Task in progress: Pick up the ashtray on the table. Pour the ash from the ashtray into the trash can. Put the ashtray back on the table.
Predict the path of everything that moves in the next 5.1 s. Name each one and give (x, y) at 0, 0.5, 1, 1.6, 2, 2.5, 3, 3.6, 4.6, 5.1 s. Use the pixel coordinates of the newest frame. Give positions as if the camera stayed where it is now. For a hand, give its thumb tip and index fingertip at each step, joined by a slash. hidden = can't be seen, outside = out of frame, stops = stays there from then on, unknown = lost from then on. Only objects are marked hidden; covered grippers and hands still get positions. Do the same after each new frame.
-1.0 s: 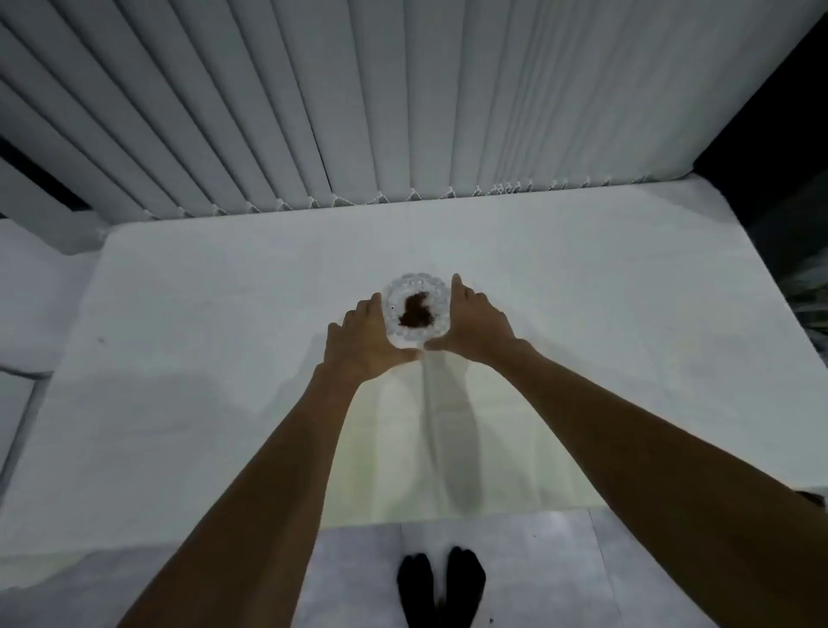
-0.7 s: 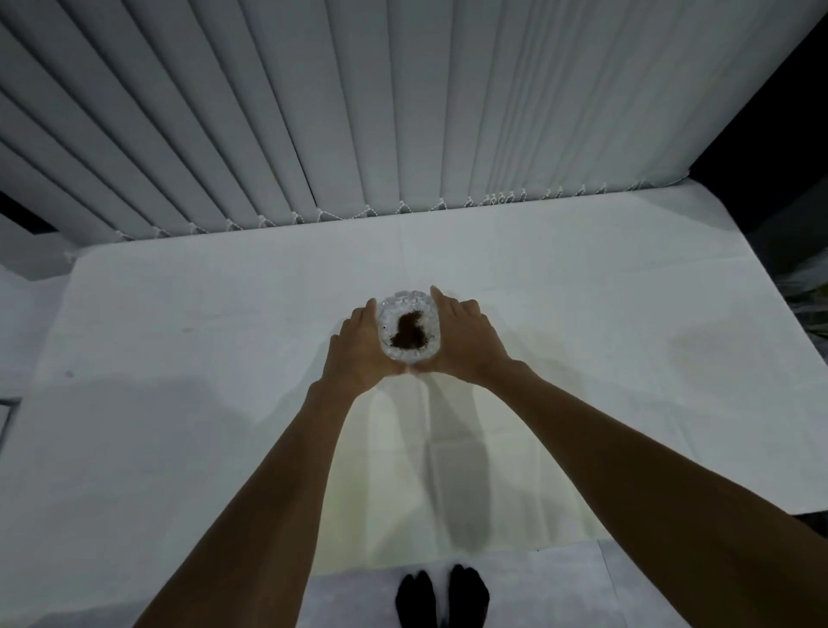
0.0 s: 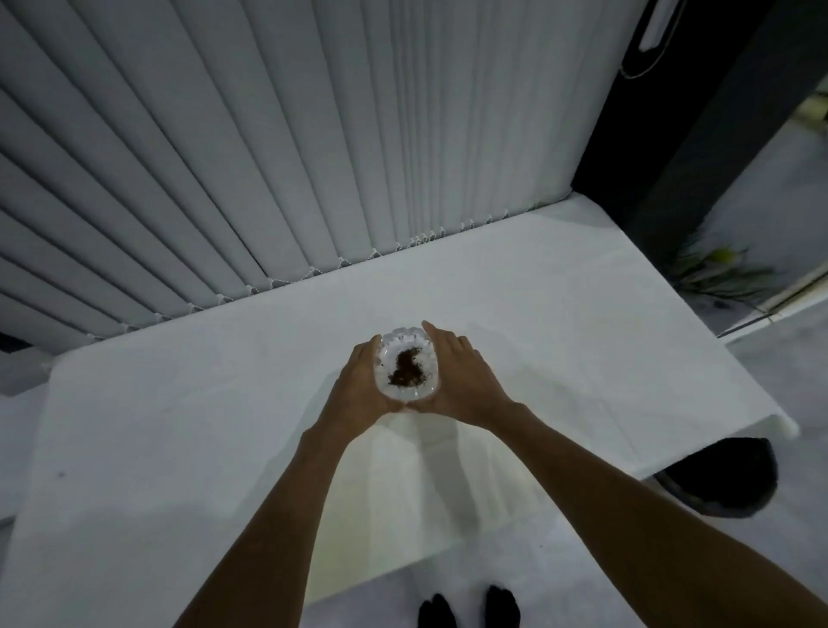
clear glass ashtray: (406, 365) (641, 354) outside outside (767, 459) (727, 461) (708, 456) (714, 450) outside outside
left hand: (417, 411)/(391, 345) (633, 405)/(600, 307) outside outside (762, 487)/(735, 436) (725, 469)/(695, 450) (719, 433)/(677, 444) (735, 427)/(682, 439) outside outside
right hand: (402, 409)/(428, 324) (625, 405)/(678, 313) outside outside (762, 484)/(781, 444) (727, 474)/(733, 465) (721, 436)/(697, 456) (725, 434)/(704, 453) outside outside

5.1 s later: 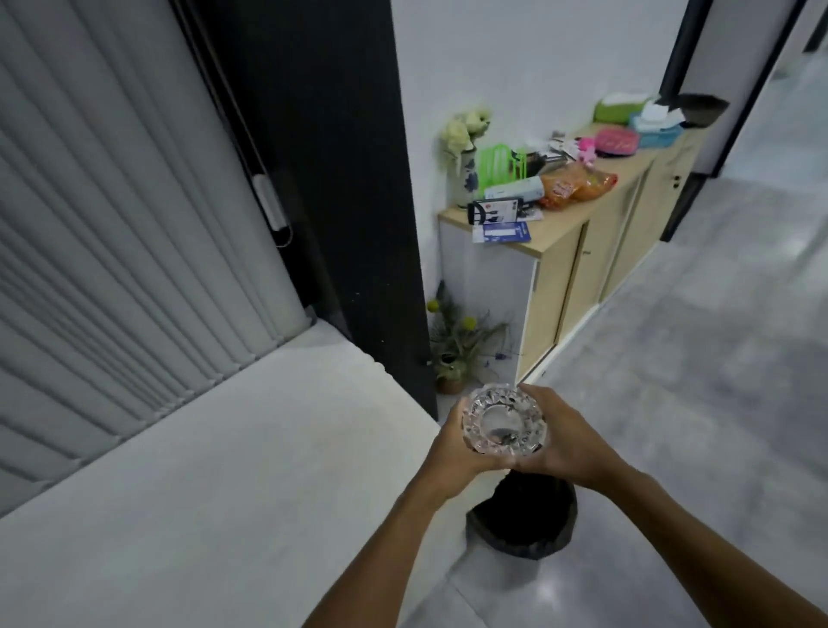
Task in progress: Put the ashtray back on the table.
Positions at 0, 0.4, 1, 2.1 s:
clear glass ashtray: (503, 422) (234, 531) outside (23, 608)
left hand: (516, 468)/(486, 403) (251, 596)/(229, 501) outside outside/(9, 599)
right hand: (499, 469)/(508, 392) (218, 616)/(231, 492) outside outside/(48, 557)

